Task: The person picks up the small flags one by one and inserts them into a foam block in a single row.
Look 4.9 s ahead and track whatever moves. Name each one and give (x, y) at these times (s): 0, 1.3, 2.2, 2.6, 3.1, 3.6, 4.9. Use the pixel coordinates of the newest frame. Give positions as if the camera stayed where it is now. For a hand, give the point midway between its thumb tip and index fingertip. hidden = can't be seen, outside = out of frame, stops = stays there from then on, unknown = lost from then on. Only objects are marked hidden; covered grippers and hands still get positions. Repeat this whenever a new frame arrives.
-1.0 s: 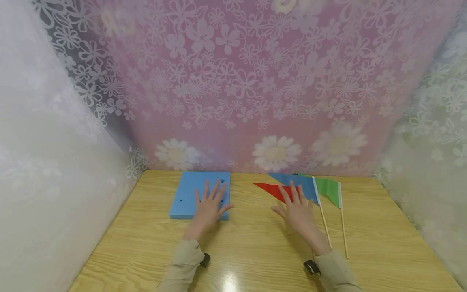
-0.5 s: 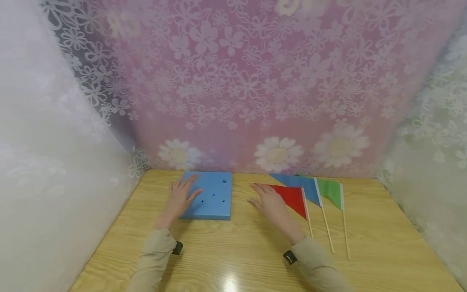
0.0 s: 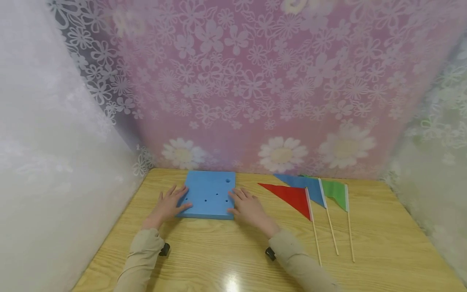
blue foam block: (208, 194) (219, 196) (234, 203) (241, 206) (252, 209) (258, 213) (259, 212)
right hand: (233, 201) (243, 206) (260, 215) (268, 218) (279, 221) (285, 226) (322, 220)

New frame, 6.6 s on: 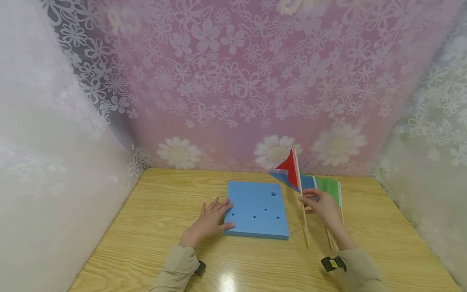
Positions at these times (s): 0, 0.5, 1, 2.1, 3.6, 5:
small red flag: (295, 178) (272, 156) (245, 154) (232, 166) stops
right hand: (304, 195) (275, 178) (246, 175) (235, 186) (236, 189) (327, 201)

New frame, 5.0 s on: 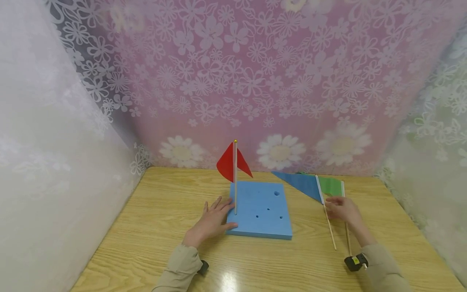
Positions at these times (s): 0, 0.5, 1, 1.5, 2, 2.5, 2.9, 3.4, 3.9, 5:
small blue flag: (313, 190) (313, 190) (313, 187) (313, 184) (316, 176) (303, 165) (286, 153) (269, 155) (259, 165) (258, 170)
right hand: (331, 201) (331, 212) (331, 209) (327, 203) (320, 193) (308, 185) (290, 178) (271, 180) (263, 187) (260, 193)

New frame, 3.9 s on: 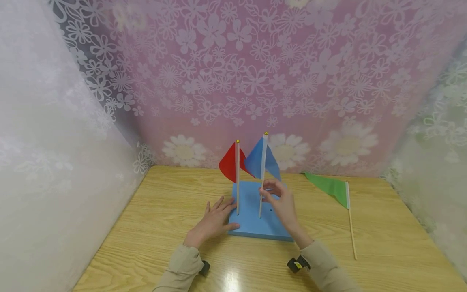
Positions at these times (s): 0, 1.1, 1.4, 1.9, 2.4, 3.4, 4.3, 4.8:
small green flag: (340, 195) (340, 195) (340, 195) (340, 195) (340, 195) (340, 195) (339, 192) (331, 177)
right hand: (266, 188) (263, 194) (263, 193) (267, 192) (298, 186) (355, 206) (354, 208) (338, 192)

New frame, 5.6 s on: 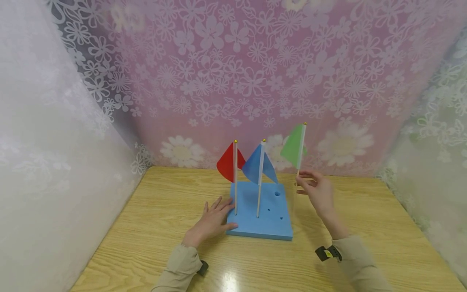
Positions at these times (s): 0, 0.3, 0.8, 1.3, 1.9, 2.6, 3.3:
small green flag: (296, 154) (292, 156) (285, 163) (281, 168) stops
right hand: (301, 175) (295, 177) (290, 183) (288, 187) stops

